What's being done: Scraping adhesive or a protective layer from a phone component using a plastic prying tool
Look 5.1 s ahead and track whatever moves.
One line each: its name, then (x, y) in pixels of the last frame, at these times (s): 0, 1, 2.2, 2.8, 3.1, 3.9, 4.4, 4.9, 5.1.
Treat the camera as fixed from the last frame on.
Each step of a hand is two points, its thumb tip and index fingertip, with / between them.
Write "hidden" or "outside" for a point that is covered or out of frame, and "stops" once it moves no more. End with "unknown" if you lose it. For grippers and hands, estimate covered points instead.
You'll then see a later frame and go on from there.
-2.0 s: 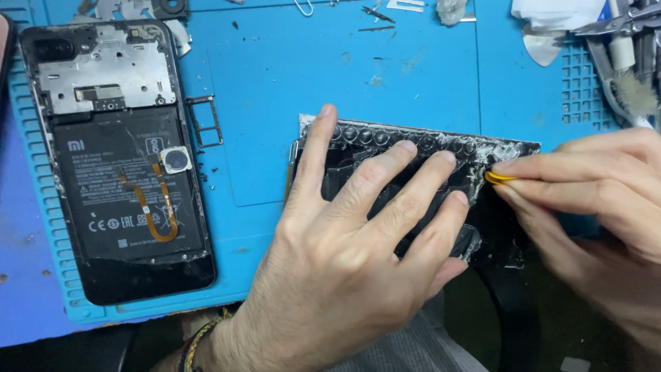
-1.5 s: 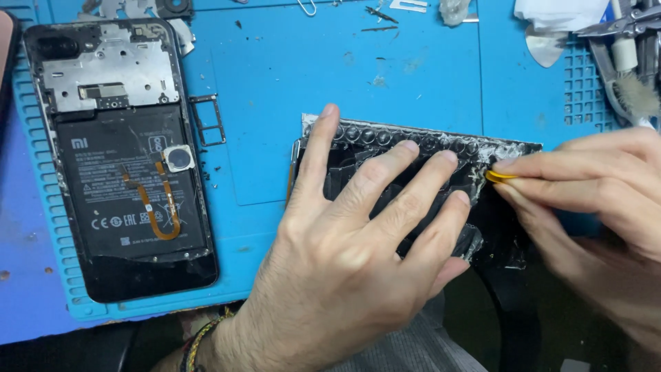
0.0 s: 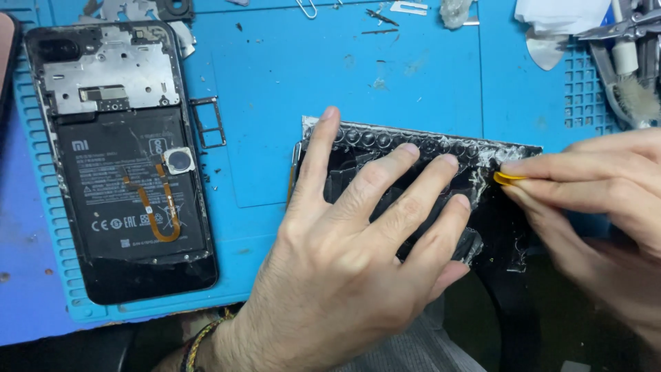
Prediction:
yellow plastic pry tool: (505, 178) (510, 176) (496, 178) (494, 181) (490, 178) (487, 177) (494, 178) stops
right hand: (502, 192)/(517, 179) (509, 194)/(515, 178) (500, 201)/(508, 180) (494, 193)/(504, 182) (495, 194)/(502, 179) (490, 194)/(502, 182) (495, 189)/(507, 180) (495, 194)/(503, 180) (498, 194)/(511, 185)

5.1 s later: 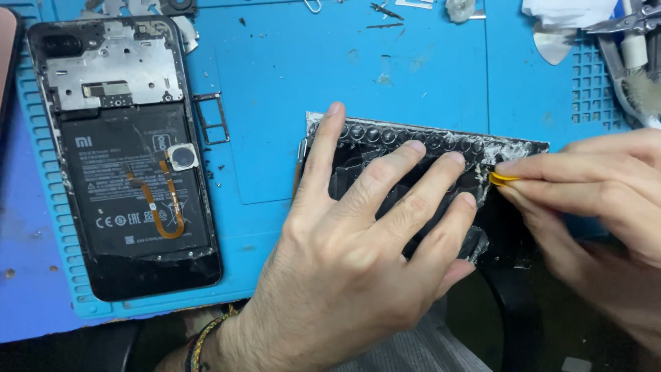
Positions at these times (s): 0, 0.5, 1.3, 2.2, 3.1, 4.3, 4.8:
yellow plastic pry tool: (501, 179) (503, 177) (498, 179) (485, 179) (491, 171) (511, 189) (509, 191)
right hand: (501, 191)/(515, 182) (506, 195)/(513, 182) (505, 196)/(510, 182) (493, 192)/(502, 175) (499, 183)/(508, 173) (508, 201)/(522, 187) (511, 202)/(523, 195)

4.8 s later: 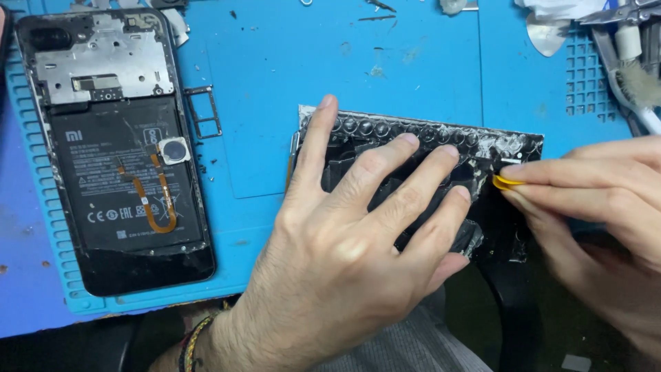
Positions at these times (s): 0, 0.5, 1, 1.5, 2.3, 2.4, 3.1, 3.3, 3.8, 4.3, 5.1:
yellow plastic pry tool: (504, 182) (500, 179) (491, 178) (491, 178) (486, 179) (494, 187) (489, 180) (487, 176) (489, 184) (493, 185) (496, 182)
right hand: (506, 193)/(517, 186) (504, 193)/(518, 185) (495, 193)/(506, 180) (497, 191)/(506, 183) (491, 195)/(503, 186) (494, 197)/(506, 190) (496, 194)/(503, 190) (493, 192)/(502, 184) (494, 195)/(499, 190) (496, 193)/(502, 190) (497, 190)/(509, 184)

